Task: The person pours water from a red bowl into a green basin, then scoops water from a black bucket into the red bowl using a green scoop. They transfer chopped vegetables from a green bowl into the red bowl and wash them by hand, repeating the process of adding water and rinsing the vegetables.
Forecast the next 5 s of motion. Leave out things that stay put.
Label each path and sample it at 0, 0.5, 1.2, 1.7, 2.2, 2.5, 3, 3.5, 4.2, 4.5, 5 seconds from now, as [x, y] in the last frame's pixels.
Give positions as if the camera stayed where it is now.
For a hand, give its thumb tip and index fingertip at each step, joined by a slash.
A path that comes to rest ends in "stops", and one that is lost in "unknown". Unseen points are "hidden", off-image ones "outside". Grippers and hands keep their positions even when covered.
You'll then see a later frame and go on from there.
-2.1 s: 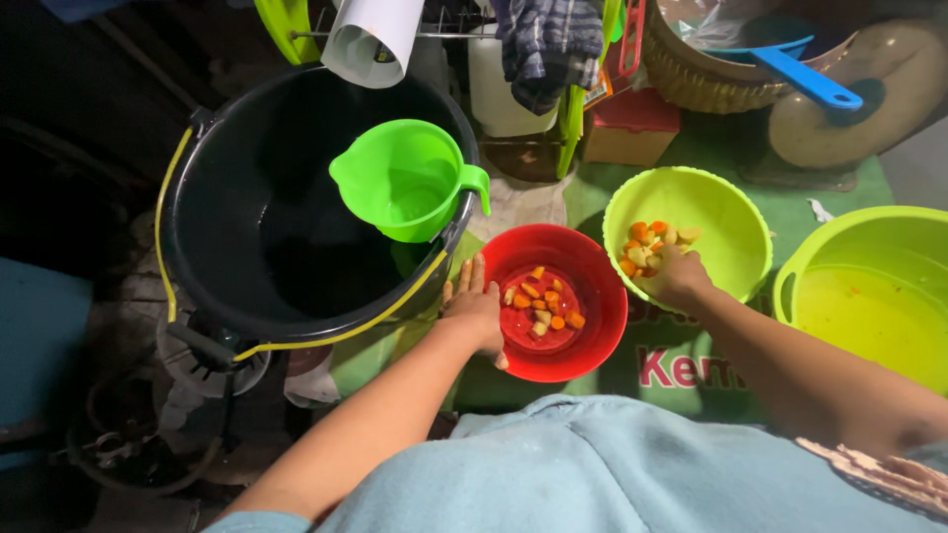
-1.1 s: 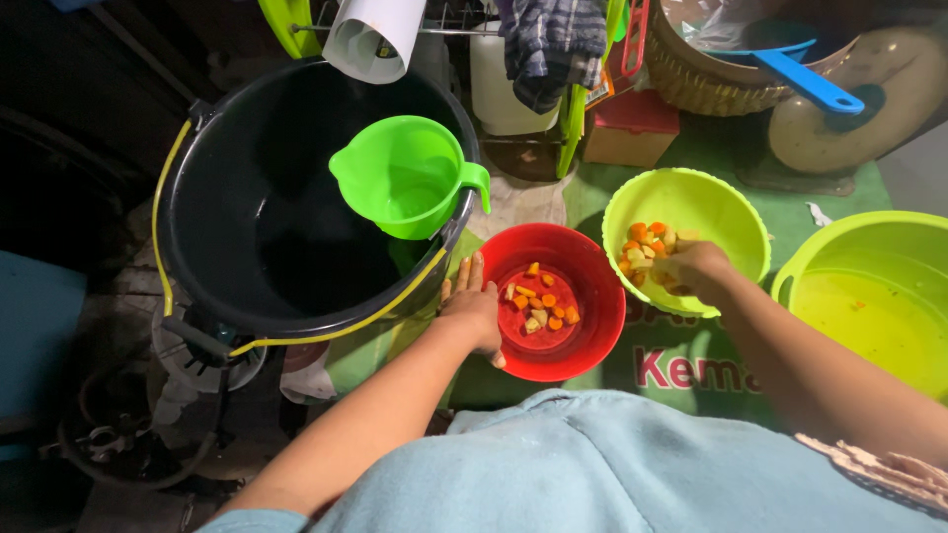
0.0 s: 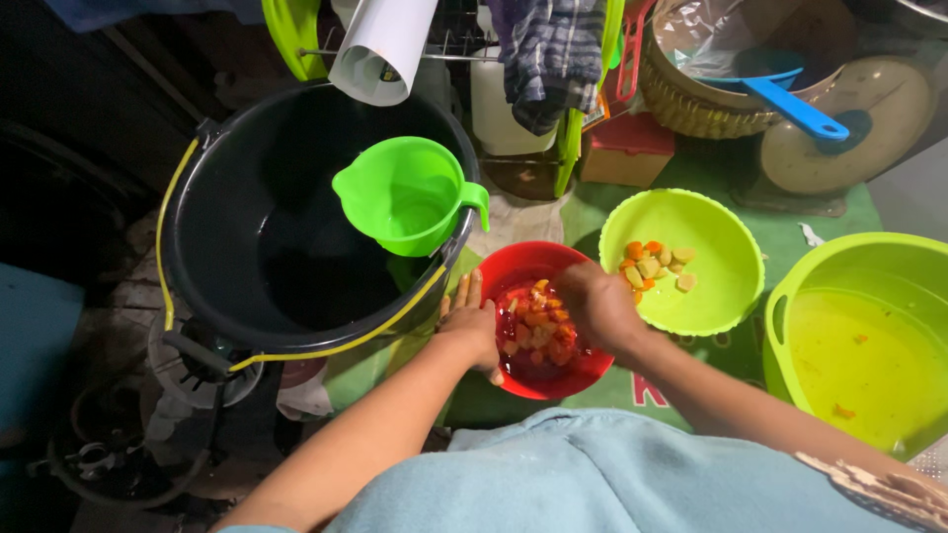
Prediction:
left hand: [499, 386]/[486, 296] [497, 386]/[483, 297] [499, 386]/[485, 297] [495, 384]/[484, 296] [498, 384]/[487, 297] [497, 383]/[487, 298] [495, 383]/[493, 324] [496, 383]/[478, 332] [491, 384]/[486, 329] [491, 383]/[479, 331] [491, 383]/[491, 322]
right hand: [571, 296]/[559, 288] [628, 283]/[625, 264] [635, 304]/[627, 290] [628, 304]/[617, 290] [641, 312]/[632, 300] [626, 265]/[617, 250] [554, 339]/[546, 291] [564, 289]/[555, 277] [618, 281]/[637, 248] [618, 283]/[629, 257] [641, 273]/[653, 257]

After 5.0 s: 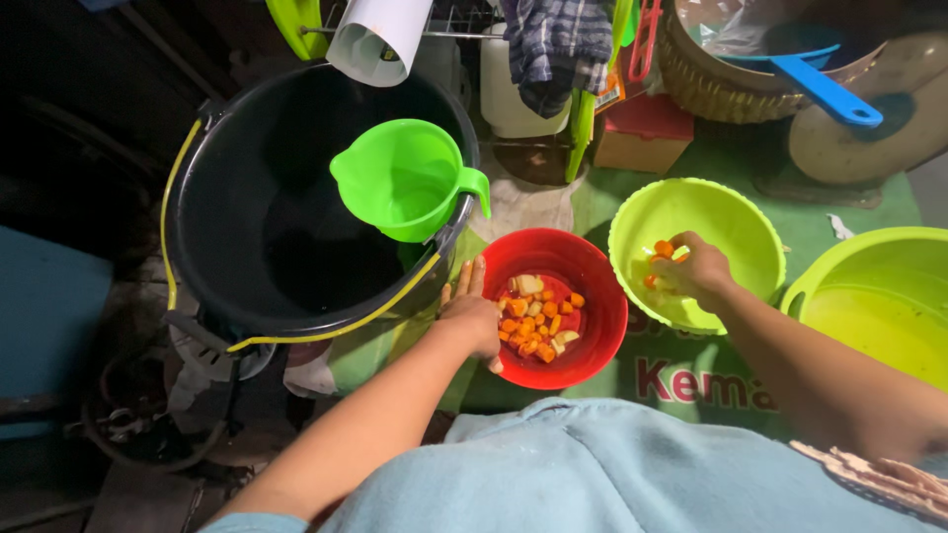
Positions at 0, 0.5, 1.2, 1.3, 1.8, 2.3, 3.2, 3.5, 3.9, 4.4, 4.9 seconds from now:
right hand: [655, 266]/[668, 250] [630, 261]/[619, 249] [575, 295]/[568, 284] [609, 259]/[607, 251] [638, 296]/[656, 254] [643, 287]/[656, 270] [650, 250]/[650, 239] [573, 295]/[570, 277] [550, 347]/[545, 333] [638, 294]/[635, 245] [665, 301]/[672, 276]

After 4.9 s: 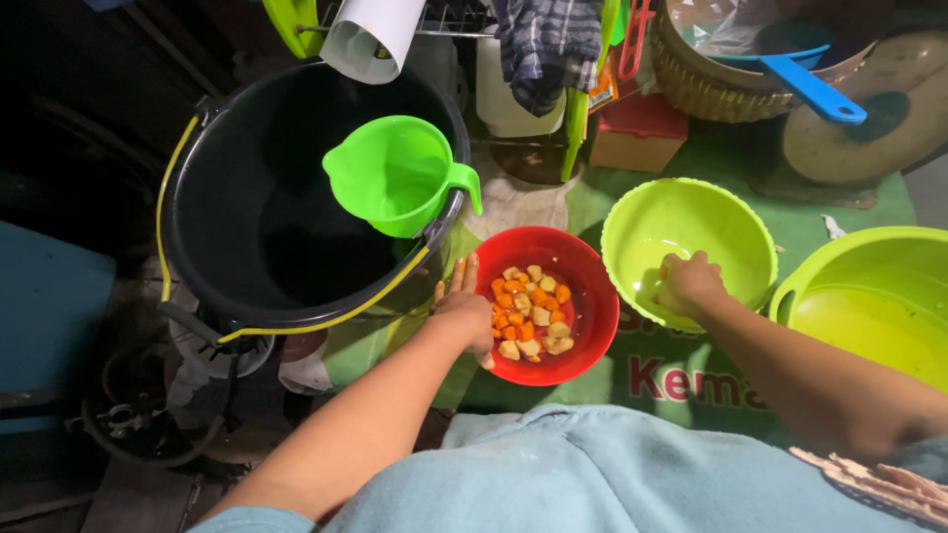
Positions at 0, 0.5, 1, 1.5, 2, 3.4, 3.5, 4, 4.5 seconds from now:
chopped carrot and potato pieces: [530, 312] [530, 312] [522, 297] [538, 308] [538, 318] [537, 308] [538, 304] [549, 300] [544, 321]
left hand: [487, 369]/[479, 313] [487, 369]/[476, 309] [508, 354]/[512, 310] [520, 352]/[530, 320] [524, 342]/[531, 304] [528, 330]/[532, 302] [526, 328]/[534, 304] [550, 319]/[559, 286] [555, 301]/[556, 280]
right hand: [658, 299]/[665, 274] [655, 263]/[658, 249] [534, 341]/[531, 296] [593, 284]/[579, 270] [632, 289]/[628, 281] [547, 342]/[556, 289] [550, 337]/[558, 282] [592, 299]/[590, 290] [670, 304]/[654, 311]

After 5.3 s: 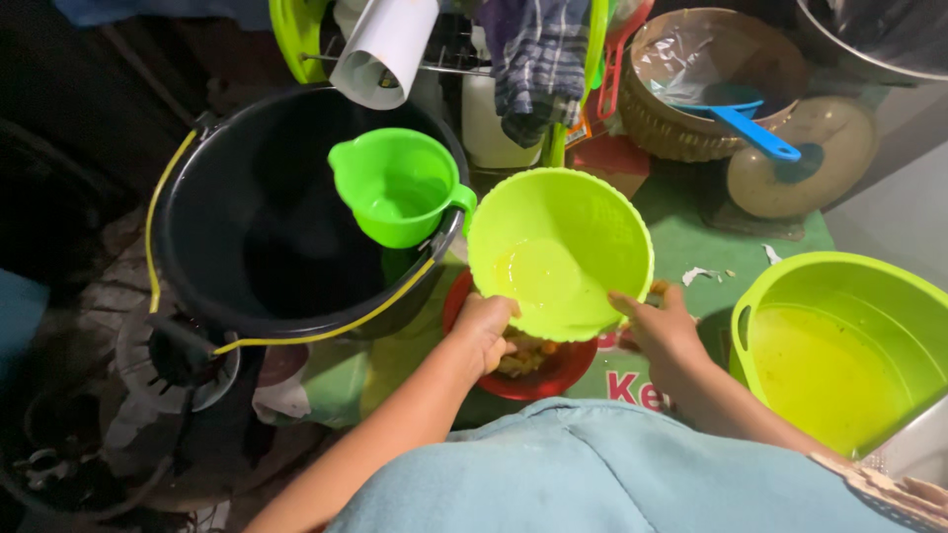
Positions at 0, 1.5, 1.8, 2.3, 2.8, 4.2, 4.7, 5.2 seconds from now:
lime green scalloped bowl: [560, 255] [514, 297] [517, 302] [539, 294] [546, 293] [540, 300] [566, 298] [565, 303]
green plastic scoop with handle: [397, 187] [357, 257] [351, 236] [479, 135] [561, 261] [372, 242] [380, 211] [380, 211]
left hand: [521, 306]/[520, 286] [486, 329]/[479, 308] [485, 337]/[476, 315] [486, 321]/[494, 303] [490, 320]/[496, 309] [494, 328]/[491, 319] [510, 331]/[516, 312] [510, 333]/[522, 313]
right hand: [616, 298]/[637, 293] [371, 258]/[353, 234] [367, 204]/[373, 187] [584, 98]/[580, 88] [606, 256]/[616, 237] [411, 206]/[400, 187] [554, 340]/[550, 330] [560, 356]/[553, 350]

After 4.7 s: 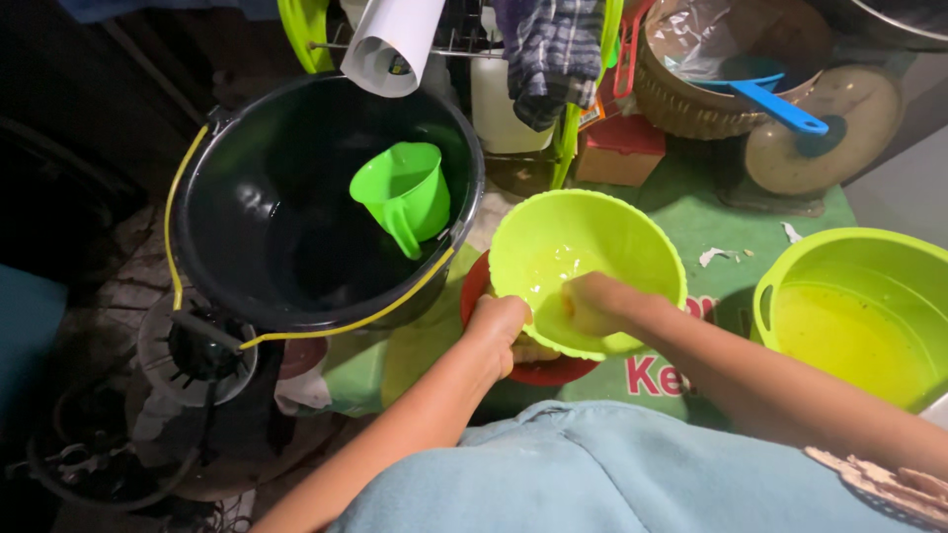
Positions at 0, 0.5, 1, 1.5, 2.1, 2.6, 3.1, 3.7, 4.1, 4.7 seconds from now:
lime green scalloped bowl: [587, 274] [585, 279] [589, 287] [597, 277] [579, 263] [569, 240] [582, 232] [611, 231] [639, 236] [712, 234]
left hand: [529, 310]/[534, 291] [528, 312]/[540, 292] [532, 309]/[540, 294] [531, 312]/[535, 289] [519, 300]/[519, 283] [512, 291]/[500, 276] [522, 285]/[505, 276] [536, 267]/[524, 265] [558, 273]/[558, 269] [622, 260]/[610, 251]
right hand: [573, 319]/[569, 309] [580, 335]/[572, 330] [580, 334]/[571, 332] [558, 275]/[559, 266] [612, 283]/[591, 275] [645, 238]/[677, 195] [648, 258]/[648, 250] [685, 259]/[683, 248] [717, 261]/[714, 250] [793, 271]/[794, 268]

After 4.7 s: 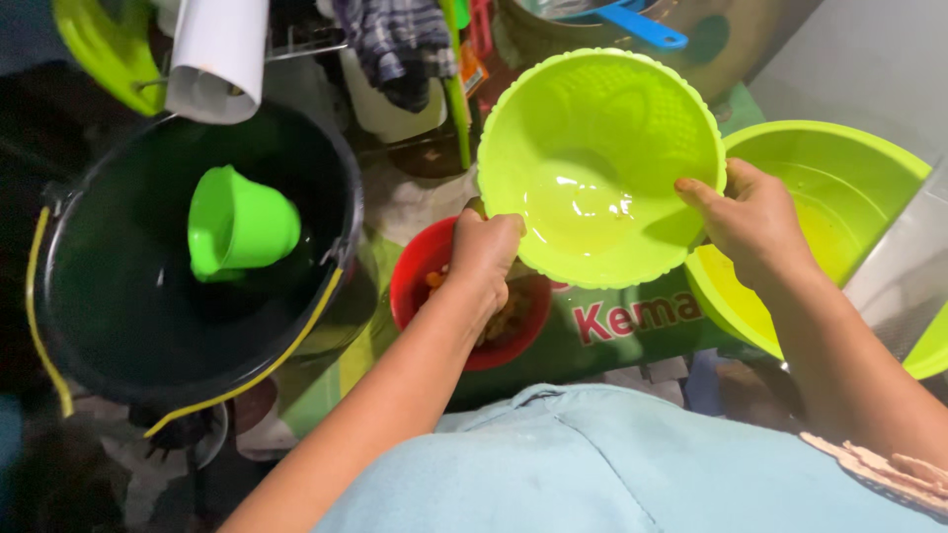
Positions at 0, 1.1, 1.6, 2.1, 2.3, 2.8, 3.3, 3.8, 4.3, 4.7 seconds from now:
lime green scalloped bowl: [600, 169] [775, 171] [909, 179] [840, 187] [778, 187] [654, 195] [578, 196] [575, 188] [581, 193] [583, 208]
chopped carrot and potato pieces: [496, 308] [496, 308] [496, 308] [496, 308] [496, 308] [496, 308] [496, 308] [496, 308] [483, 312] [477, 316]
left hand: [522, 221]/[512, 213] [750, 190]/[717, 130] [777, 242]/[856, 144] [752, 232]/[774, 135] [713, 221]/[690, 156] [589, 239]/[571, 229] [519, 233]/[508, 213] [514, 221]/[505, 201] [464, 313]/[460, 273] [489, 354]/[467, 303]
right hand: [682, 184]/[684, 180] [776, 253]/[767, 250] [792, 227]/[770, 211] [784, 243]/[778, 237] [809, 236]/[811, 228] [749, 192]/[745, 189] [647, 232]/[661, 210] [630, 230]/[643, 215] [626, 233]/[643, 221] [556, 294]/[564, 263]

